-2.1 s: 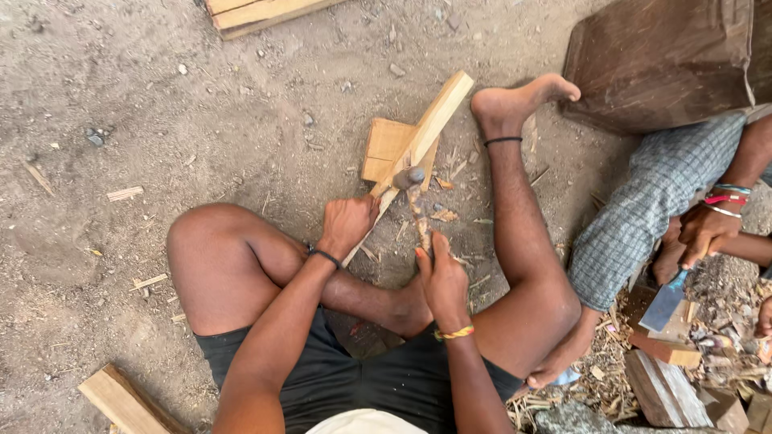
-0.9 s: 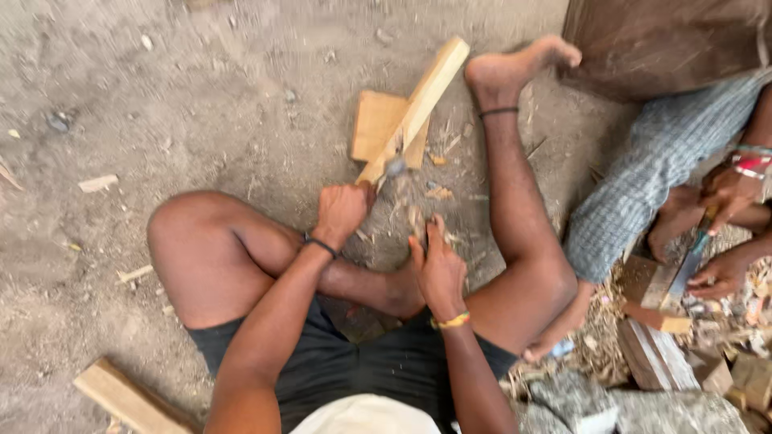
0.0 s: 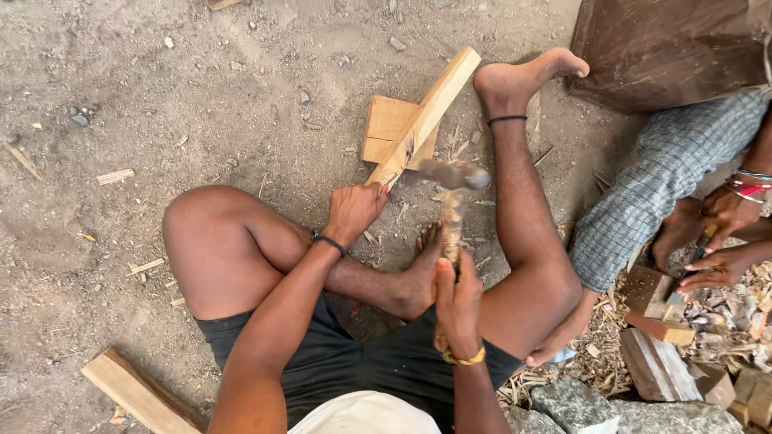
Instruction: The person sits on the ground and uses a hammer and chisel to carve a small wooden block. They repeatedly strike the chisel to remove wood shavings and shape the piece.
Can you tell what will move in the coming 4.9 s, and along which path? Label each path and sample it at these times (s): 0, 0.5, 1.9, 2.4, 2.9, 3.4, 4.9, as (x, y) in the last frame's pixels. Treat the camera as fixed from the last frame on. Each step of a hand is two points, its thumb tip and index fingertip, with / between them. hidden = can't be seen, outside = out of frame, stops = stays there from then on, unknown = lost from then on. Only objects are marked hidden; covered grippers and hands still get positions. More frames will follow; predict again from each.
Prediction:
wooden-handled hammer: (452, 215) (419, 212) (416, 206) (419, 202) (492, 203) (501, 203) (449, 245)
narrow pale wooden stick with a knot: (409, 142) (411, 149) (411, 145) (408, 146) (407, 147) (407, 146) (402, 164)
left hand: (387, 189)/(372, 199) (385, 192)/(370, 200) (385, 187)/(375, 189) (382, 183)/(371, 193) (380, 180)/(367, 190) (379, 183)/(367, 193) (388, 185)/(375, 177)
right hand: (443, 259)/(448, 247) (419, 249)/(432, 232) (420, 240)/(431, 223) (421, 240)/(440, 224) (474, 250)/(466, 246) (480, 258)/(478, 240) (442, 264)/(440, 249)

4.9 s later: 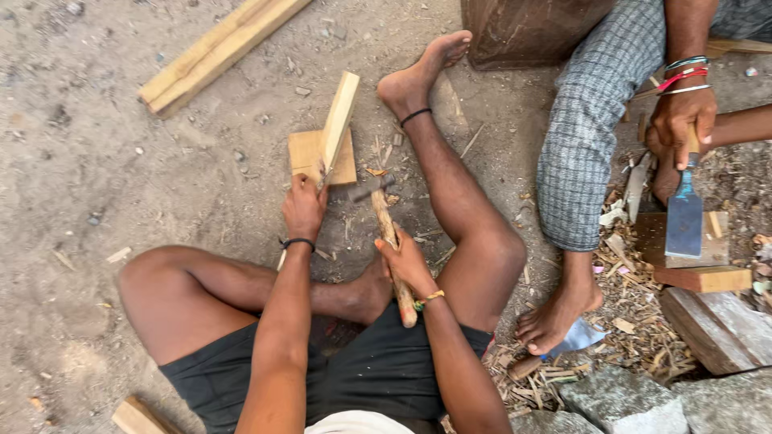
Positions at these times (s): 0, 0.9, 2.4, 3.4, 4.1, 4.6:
wooden-handled hammer: (385, 225) (398, 166) (409, 149) (348, 186) (340, 200) (358, 206)
narrow pale wooden stick with a knot: (324, 165) (315, 162) stops
square wooden block: (320, 158) (338, 162) (328, 151) stops
small thin metal chisel: hidden (317, 183) (289, 188) (304, 181) (307, 181) (298, 181)
left hand: (326, 188)/(312, 185) (322, 189)/(311, 185) (289, 185)/(288, 192) (295, 186)/(296, 195) (297, 186)/(298, 189) (295, 184)/(298, 182)
right hand: (378, 244)/(380, 232) (384, 188)/(390, 178) (396, 168)/(403, 163) (340, 213)/(356, 190) (350, 226)/(357, 202) (350, 224)/(355, 218)

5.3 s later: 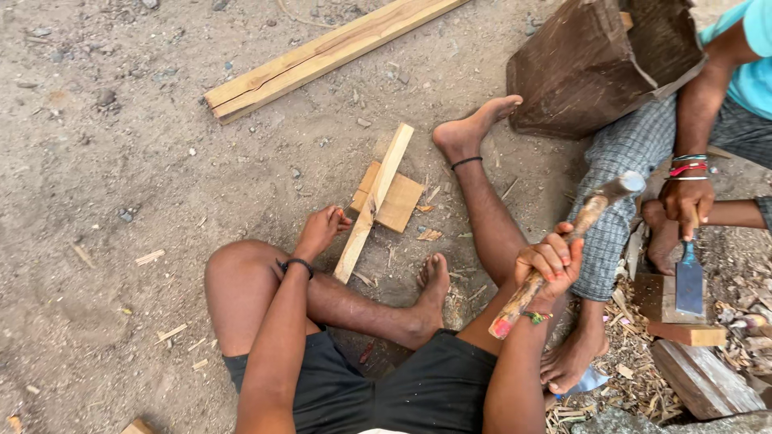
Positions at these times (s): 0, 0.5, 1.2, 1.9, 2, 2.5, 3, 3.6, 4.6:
wooden-handled hammer: (581, 227) (462, 265) (426, 257) (382, 228) (386, 216) (462, 215) (395, 230) (461, 225) (432, 246)
left hand: (340, 210)/(345, 215) (339, 213)/(343, 218) (346, 217)/(342, 221) (343, 219)/(342, 224) (343, 218)/(341, 222) (346, 222)/(342, 226) stops
right hand: (582, 242)/(570, 228) (470, 265)/(457, 265) (413, 274)/(427, 268) (388, 252)/(397, 236) (391, 249)/(402, 231) (433, 237)/(447, 233) (398, 259)/(413, 237) (439, 245)/(450, 238) (419, 265)/(429, 266)

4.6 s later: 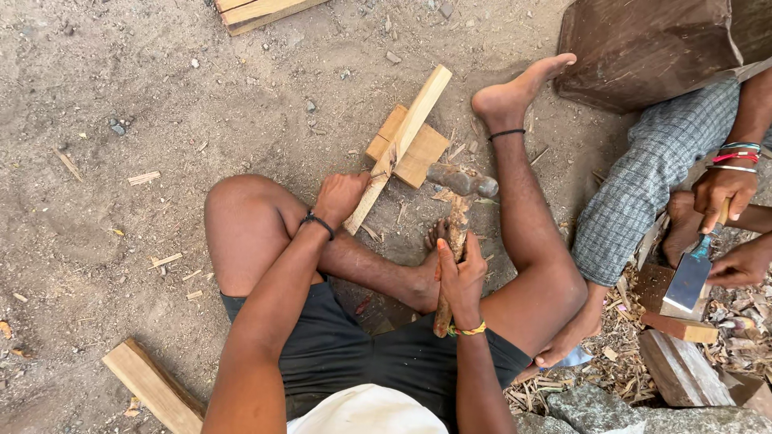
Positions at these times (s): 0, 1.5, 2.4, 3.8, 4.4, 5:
wooden-handled hammer: (457, 222) (421, 196) (429, 195) (430, 191) (409, 188) (437, 192)
left hand: (361, 182)/(361, 183) (370, 188)/(366, 189) (377, 186)/(365, 188) (371, 184)/(362, 188) stops
right hand: (440, 241)/(450, 243) (421, 221)/(439, 208) (423, 223)/(440, 208) (424, 213)/(440, 204) (415, 214)/(433, 199) (424, 217)/(441, 204)

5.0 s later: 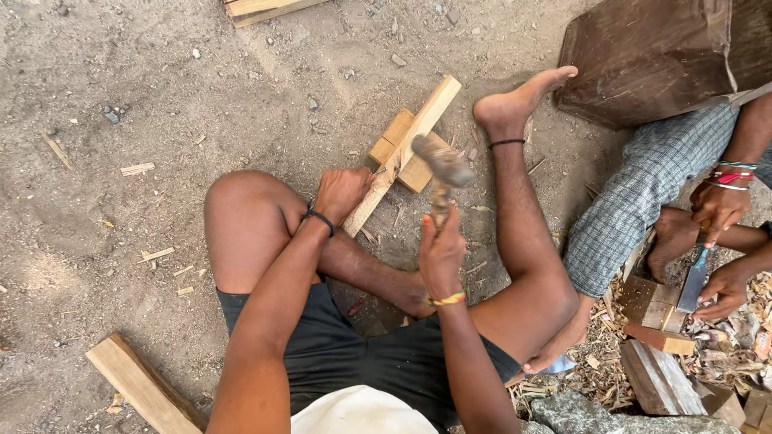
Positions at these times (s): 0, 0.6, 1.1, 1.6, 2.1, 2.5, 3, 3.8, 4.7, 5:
wooden-handled hammer: (440, 195) (482, 192) (450, 193) (413, 203) (506, 212) (433, 208) (498, 202) (477, 201) (438, 195) (444, 199)
small thin metal chisel: (376, 175) (377, 177) (379, 177) (379, 180) (381, 181) (381, 184) (377, 180) (387, 190) (376, 178) (376, 181)
right hand: (426, 220)/(444, 208) (459, 217)/(468, 210) (442, 221)/(455, 211) (416, 224)/(429, 215) (479, 232)/(483, 220) (429, 229)/(439, 228) (460, 221)/(466, 217) (459, 222)/(456, 222) (423, 217)/(438, 212) (435, 217)/(436, 227)

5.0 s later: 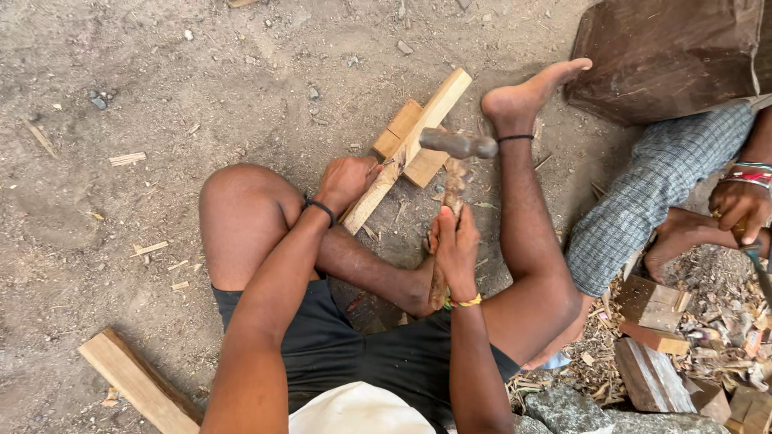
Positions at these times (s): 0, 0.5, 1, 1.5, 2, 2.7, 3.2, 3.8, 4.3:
wooden-handled hammer: (454, 190) (466, 205) (588, 220) (440, 193) (541, 209) (436, 193) (503, 203) (441, 201) (466, 198)
right hand: (444, 209)/(443, 219) (454, 225)/(447, 227) (537, 246)/(535, 220) (436, 220)/(440, 225) (510, 240)/(502, 225) (431, 213)/(435, 219) (484, 234)/(476, 227) (436, 224)/(446, 219) (453, 226)/(460, 229)

